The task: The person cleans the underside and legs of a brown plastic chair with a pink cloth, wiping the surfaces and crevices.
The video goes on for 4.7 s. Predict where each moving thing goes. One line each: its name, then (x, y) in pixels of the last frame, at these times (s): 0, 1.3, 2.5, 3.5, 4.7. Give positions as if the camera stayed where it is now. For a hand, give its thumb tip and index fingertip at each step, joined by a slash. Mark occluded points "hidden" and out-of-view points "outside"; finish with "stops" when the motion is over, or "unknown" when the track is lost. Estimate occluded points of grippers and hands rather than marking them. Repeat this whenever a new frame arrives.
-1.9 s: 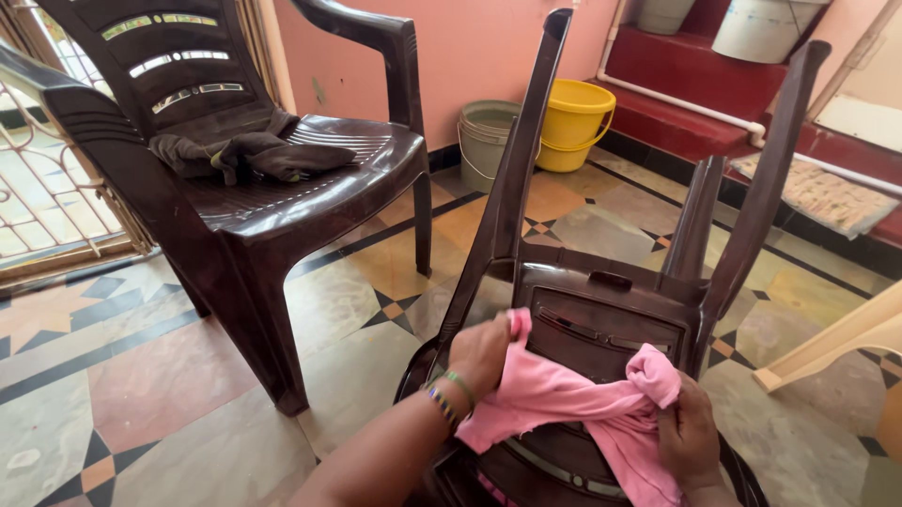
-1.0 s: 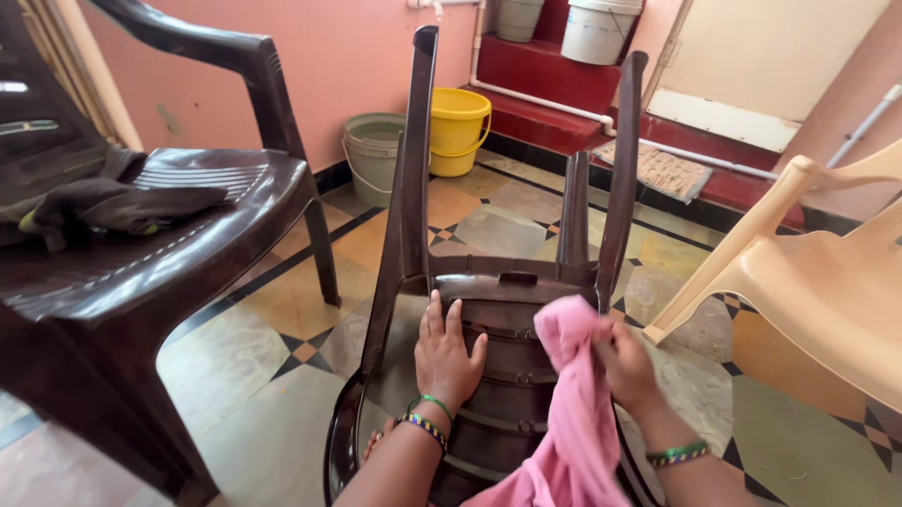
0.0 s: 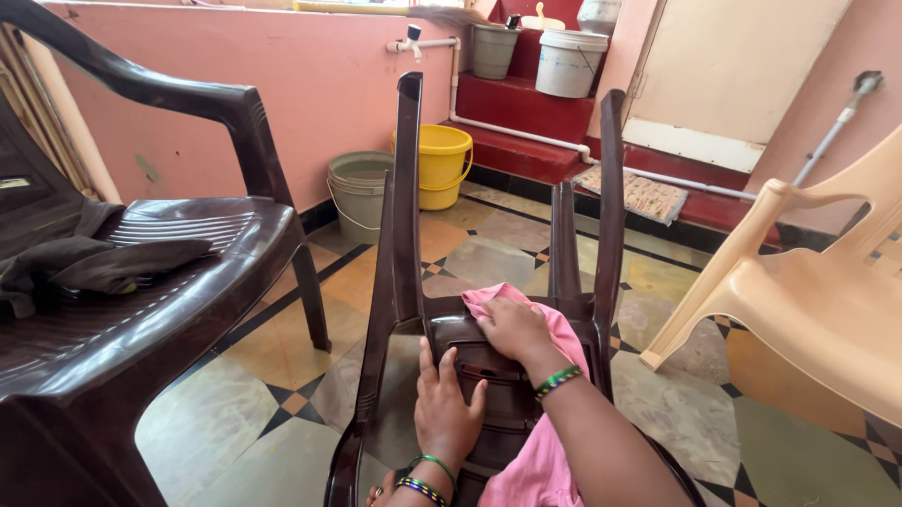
pink cloth: (543, 408) (548, 432) (531, 417) (554, 434) (570, 448)
right hand: (486, 322)/(487, 306) (532, 342)/(530, 332) (448, 341)/(440, 322) (510, 310)/(504, 303) (566, 348)/(588, 341)

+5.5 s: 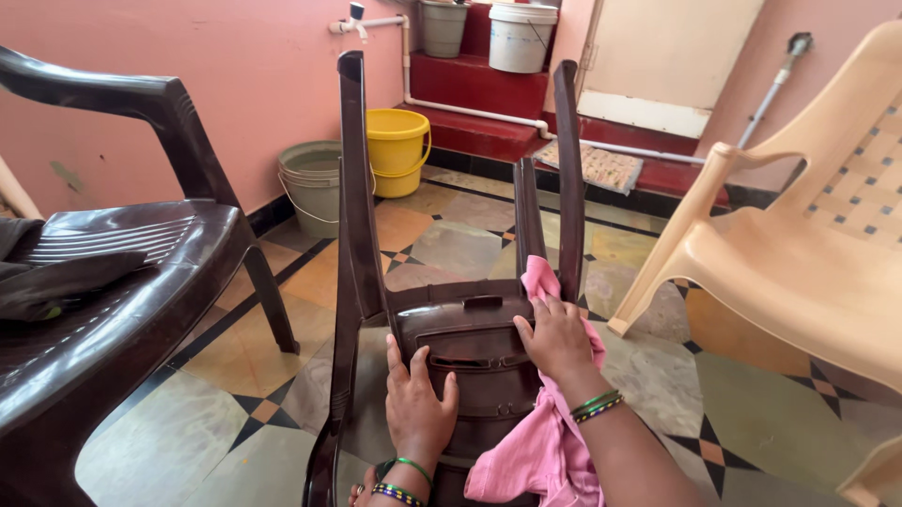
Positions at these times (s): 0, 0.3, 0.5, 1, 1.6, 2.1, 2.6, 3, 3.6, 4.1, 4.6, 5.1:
pink cloth: (543, 422) (544, 447) (558, 425) (541, 425) (553, 453) (555, 464) (573, 496) (570, 425) (569, 413) (561, 432) (546, 406) (567, 437)
left hand: (452, 377)/(422, 348) (449, 375)/(419, 347) (448, 374)/(418, 347) (450, 376)/(421, 348) (449, 373)/(419, 345) (446, 369)/(416, 341) (446, 363)/(416, 332) (447, 364)/(413, 328) (410, 349)/(399, 328) (400, 351)/(379, 322) (400, 337)/(389, 329) (398, 348)/(391, 335)
right hand: (519, 322)/(537, 298) (555, 361)/(559, 344) (576, 307)/(578, 282) (516, 311)/(537, 293) (587, 443)/(584, 399) (544, 362)/(546, 328) (614, 462)/(596, 433) (506, 365)/(488, 365) (504, 367)/(485, 359) (501, 386)/(494, 373) (438, 378)/(428, 363) (457, 318)/(459, 312)

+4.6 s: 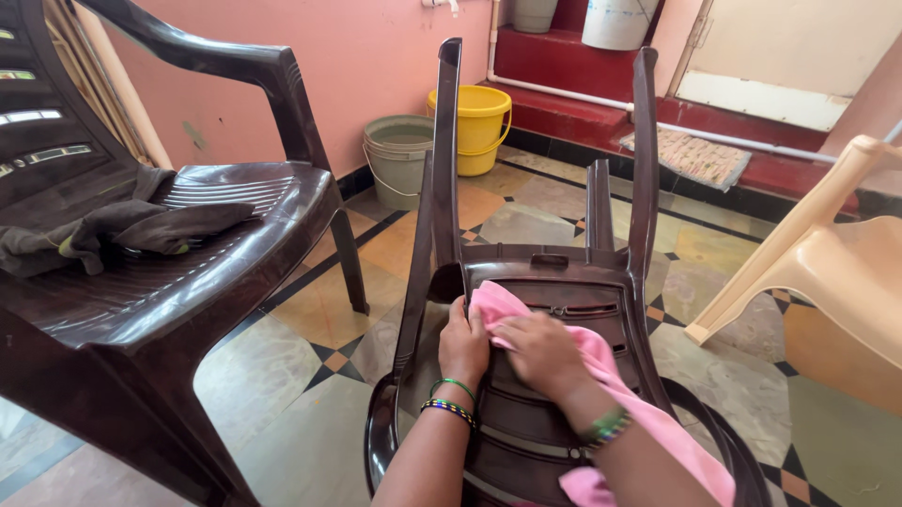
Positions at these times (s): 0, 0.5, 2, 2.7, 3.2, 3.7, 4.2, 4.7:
pink cloth: (613, 387) (633, 420) (652, 422) (625, 441) (623, 446) (604, 440) (593, 438) (587, 435)
right hand: (507, 346)/(498, 331) (531, 291)/(534, 286) (611, 296)/(619, 281) (546, 303)/(550, 296) (538, 308)/(538, 292) (508, 308)/(515, 303) (495, 308)/(503, 300) (489, 312)/(495, 309)

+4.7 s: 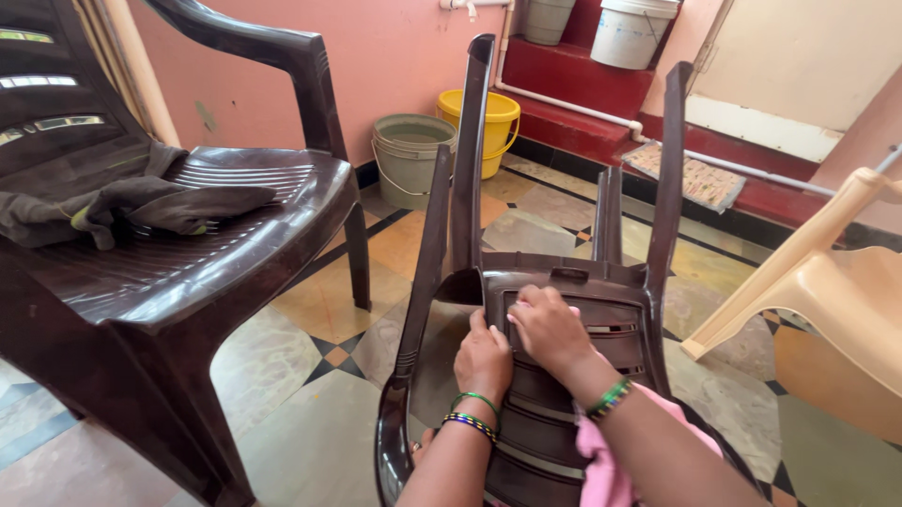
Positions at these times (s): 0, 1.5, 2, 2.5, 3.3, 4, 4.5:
pink cloth: (606, 451) (585, 446) (644, 452) (631, 454) (628, 451) (628, 452) (622, 459)
left hand: (493, 327)/(481, 313) (504, 326)/(479, 303) (520, 332)/(487, 298) (520, 327)/(489, 295) (519, 321)/(491, 292) (512, 318)/(496, 298) (514, 317)/(498, 298)
right hand: (510, 320)/(515, 318) (512, 316)/(515, 313) (630, 324)/(626, 319) (611, 325)/(609, 323) (603, 315)/(604, 315) (607, 312)/(608, 315) (592, 318)/(590, 315)

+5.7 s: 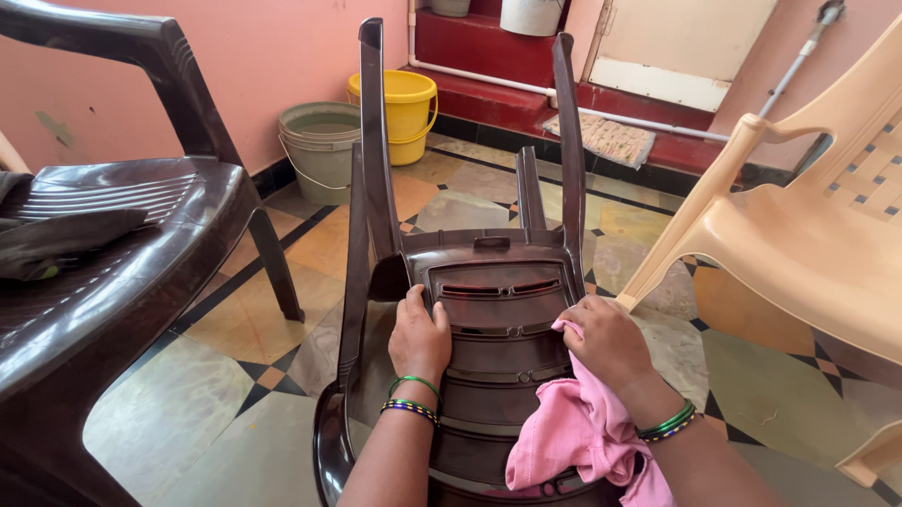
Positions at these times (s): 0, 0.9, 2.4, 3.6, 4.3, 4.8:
pink cloth: (578, 430) (559, 435) (562, 425) (547, 417) (541, 395) (545, 399)
left hand: (437, 304)/(417, 287) (437, 302)/(419, 286) (433, 301)/(414, 285) (432, 295)/(413, 279) (423, 297)/(416, 283) (419, 298)/(415, 282)
right hand: (566, 330)/(559, 328) (522, 332)/(525, 328) (538, 325)/(546, 322) (484, 327)/(490, 324) (443, 328)/(442, 319) (445, 328)/(445, 319)

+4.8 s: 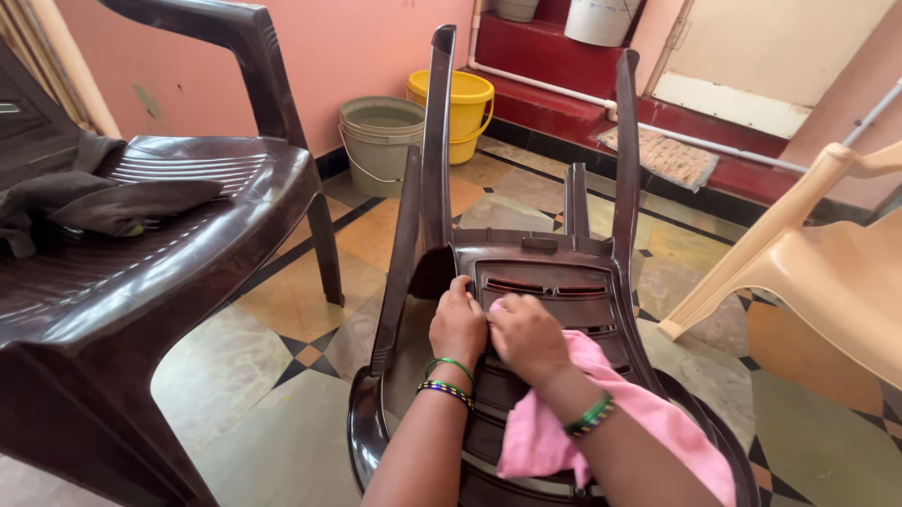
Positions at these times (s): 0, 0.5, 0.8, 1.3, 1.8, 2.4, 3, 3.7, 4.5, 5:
pink cloth: (592, 408) (598, 427) (603, 430) (593, 430) (594, 428) (610, 417) (620, 422) (656, 448) (672, 448) (669, 440)
right hand: (494, 325)/(495, 317) (555, 360)/(545, 351) (538, 374)/(534, 364) (534, 371)/(533, 362) (521, 367)/(524, 357) (507, 368)/(512, 358) (506, 372)/(514, 366) (620, 371)/(618, 364) stops

